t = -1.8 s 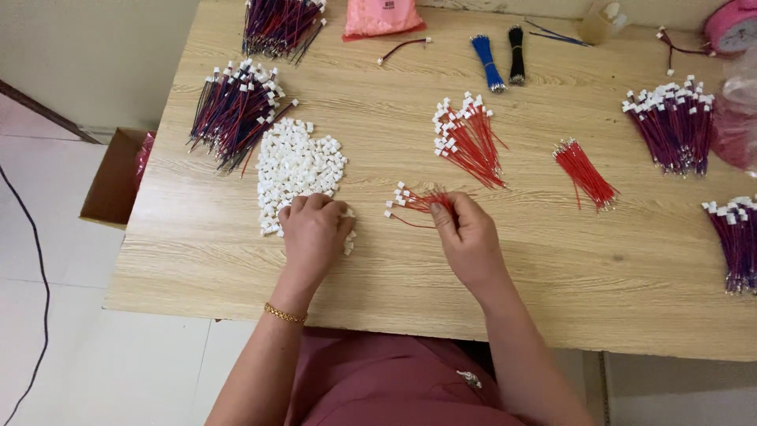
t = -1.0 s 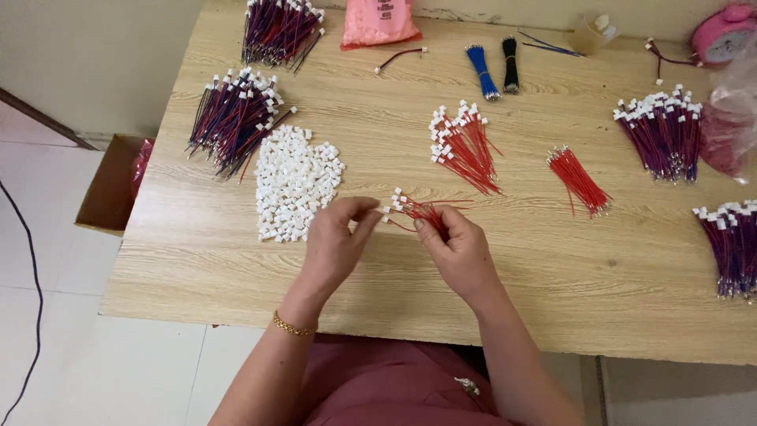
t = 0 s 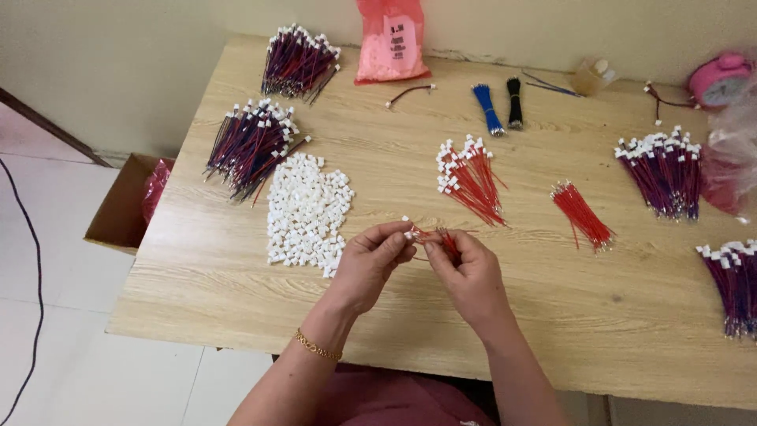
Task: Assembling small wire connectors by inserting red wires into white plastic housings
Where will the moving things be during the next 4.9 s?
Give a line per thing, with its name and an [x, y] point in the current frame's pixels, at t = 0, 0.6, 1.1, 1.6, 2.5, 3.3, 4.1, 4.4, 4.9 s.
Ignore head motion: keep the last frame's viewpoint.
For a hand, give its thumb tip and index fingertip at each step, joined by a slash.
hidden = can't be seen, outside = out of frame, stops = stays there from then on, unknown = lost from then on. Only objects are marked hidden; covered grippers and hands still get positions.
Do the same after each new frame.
bunch of red wires: [444, 240] [438, 245] [428, 248] [481, 223] [425, 240] [431, 243] [429, 247] [430, 247] [424, 246]
white connector housing: hidden hidden hidden hidden [387, 236] [400, 238] [401, 241] [403, 241] [397, 239]
left hand: [404, 237]/[408, 225] [404, 237]/[411, 227] [406, 243]/[411, 234] [370, 248]/[368, 226] [388, 244]/[385, 232] [394, 239]/[398, 233] [394, 243]/[400, 232] [397, 245]/[401, 235] [394, 247]/[396, 238]
right hand: [429, 246]/[427, 242] [425, 248]/[427, 244] [418, 250]/[420, 243] [475, 228]/[468, 223] [419, 247]/[415, 246] [418, 249]/[418, 244] [417, 253]/[417, 245] [417, 250]/[420, 242] [420, 252]/[424, 244]

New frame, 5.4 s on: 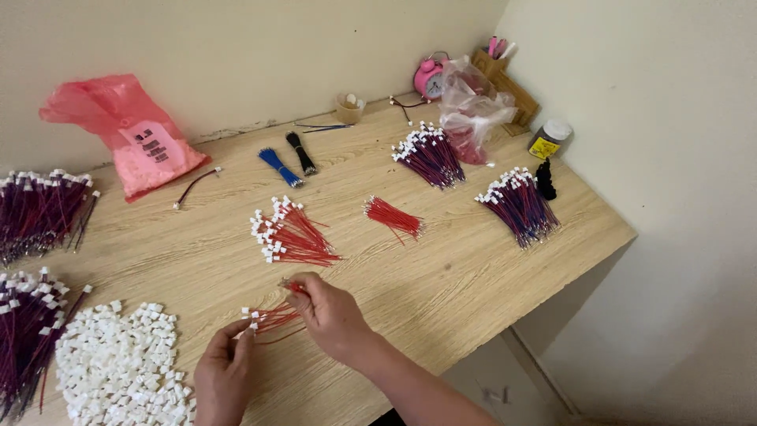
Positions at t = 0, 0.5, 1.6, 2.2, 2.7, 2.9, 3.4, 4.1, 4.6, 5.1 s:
bunch of red wires: [293, 288] [270, 332] [277, 332] [277, 335] [274, 335] [273, 335] [279, 331] [278, 330] [278, 333] [278, 336]
white connector housing: [253, 327] [254, 333] [251, 343] [250, 343] [240, 345] [247, 345] [249, 342] [252, 339] stops
left hand: [249, 332]/[252, 326] [253, 341]/[258, 339] [240, 355]/[249, 353] [244, 355]/[248, 344] [230, 352]/[242, 340] [238, 351]/[246, 337] [245, 351]/[246, 337] [247, 346]/[250, 326] [248, 348]/[253, 328] [249, 352]/[253, 332]
right hand: [288, 297]/[291, 283] [264, 339]/[262, 332] [265, 341]/[264, 335] [264, 346]/[256, 333] [261, 348]/[254, 337] [258, 349]/[255, 344] [264, 343]/[261, 338] [264, 341]/[266, 336] [263, 339]/[265, 340] [262, 343]/[266, 343]

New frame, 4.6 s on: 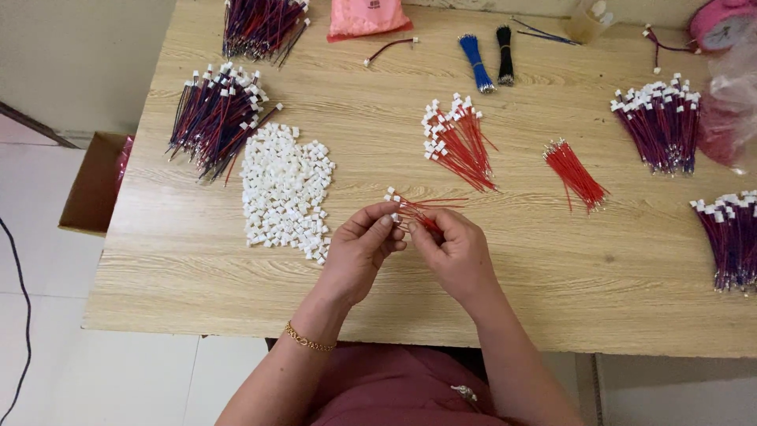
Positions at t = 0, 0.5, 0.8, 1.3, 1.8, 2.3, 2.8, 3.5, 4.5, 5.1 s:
bunch of red wires: [427, 224] [427, 226] [425, 229] [421, 229] [427, 216] [444, 197] [433, 215] [415, 232] [430, 223] [427, 225]
left hand: [388, 221]/[397, 207] [388, 225]/[397, 210] [389, 227]/[397, 214] [393, 228]/[401, 216] [388, 225]/[392, 214] [325, 220]/[319, 212] [315, 229]/[325, 201] [385, 233]/[389, 222] [390, 227]/[387, 207] [390, 230]/[388, 209]
right hand: [413, 221]/[412, 223] [411, 225]/[413, 226] [409, 227]/[415, 232] [408, 233]/[412, 236] [423, 219]/[421, 218] [443, 203]/[437, 198] [427, 220]/[425, 208] [407, 237]/[404, 227] [410, 228]/[411, 220] [412, 233]/[412, 231]

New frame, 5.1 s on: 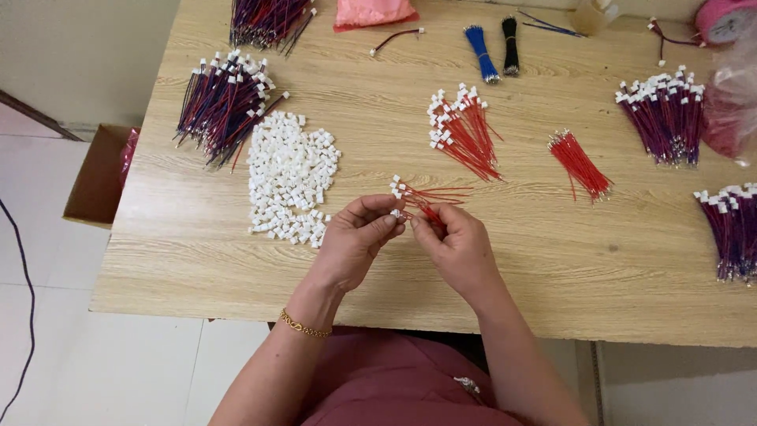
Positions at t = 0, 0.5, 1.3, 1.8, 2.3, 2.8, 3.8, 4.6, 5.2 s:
bunch of red wires: [431, 214] [433, 216] [425, 220] [422, 216] [489, 182] [427, 211] [420, 210] [426, 213] [425, 213]
left hand: [394, 219]/[392, 199] [395, 220]/[394, 202] [398, 222]/[399, 205] [403, 219]/[405, 202] [340, 211]/[340, 198] [337, 210]/[328, 215] [395, 213]/[397, 204] [392, 217]/[394, 201] [393, 220]/[396, 203]
right hand: [416, 221]/[416, 220] [419, 220]/[421, 221] [412, 219]/[418, 219] [409, 221]/[413, 212] [487, 189]/[477, 179] [422, 215]/[418, 210] [408, 220]/[406, 214] [416, 219]/[416, 222] [413, 221]/[415, 222]

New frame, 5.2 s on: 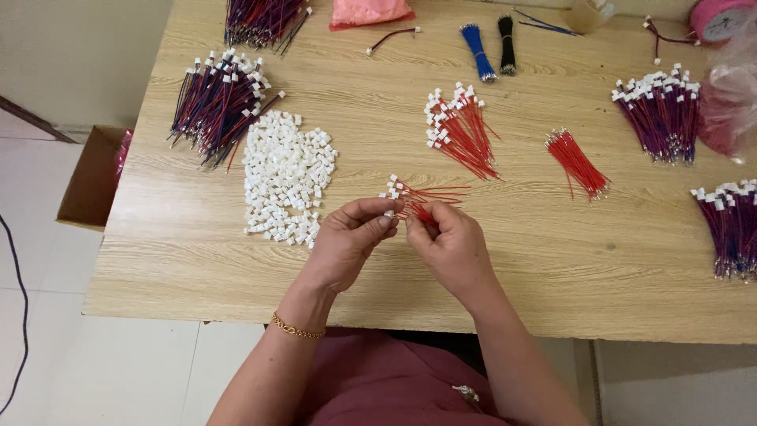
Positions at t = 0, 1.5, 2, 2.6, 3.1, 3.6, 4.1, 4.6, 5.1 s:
bunch of red wires: [421, 213] [420, 210] [419, 213] [409, 221] [406, 224] [419, 214] [413, 217] stops
white connector housing: hidden hidden hidden [366, 216] [391, 224] stops
left hand: [389, 220]/[392, 203] [342, 243]/[341, 226] [344, 240]/[341, 227] [365, 223]/[366, 211] [394, 228]/[392, 217] [394, 225]/[391, 209] [384, 224]/[388, 209] stops
right hand: [408, 221]/[411, 222] [411, 213]/[410, 212] [414, 217]/[412, 209] [398, 224]/[394, 222] [394, 228]/[394, 228] [405, 222]/[404, 215] [402, 223]/[406, 221] [403, 223]/[403, 222] [400, 224]/[406, 230]

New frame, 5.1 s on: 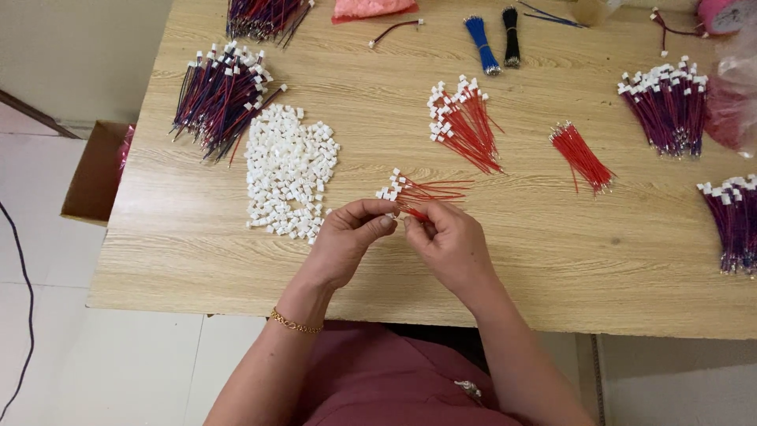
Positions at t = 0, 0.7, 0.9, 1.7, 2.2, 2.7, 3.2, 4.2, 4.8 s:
bunch of red wires: [416, 214] [417, 215] [416, 210] [452, 180] [429, 204] [426, 205] [424, 210] [421, 211] [443, 185]
left hand: [390, 221]/[393, 205] [401, 220]/[405, 206] [401, 215]/[404, 200] [363, 221]/[363, 218] [397, 207]/[399, 192] [392, 206]/[393, 192] [398, 213]/[400, 199] [402, 211]/[405, 198] [336, 218]/[338, 203]
right hand: [404, 218]/[410, 224] [407, 221]/[410, 225] [409, 212]/[413, 219] [449, 182]/[442, 173] [414, 210]/[412, 204] [412, 212]/[412, 207] [414, 214]/[416, 218] [407, 211]/[413, 216] [440, 193]/[435, 190]

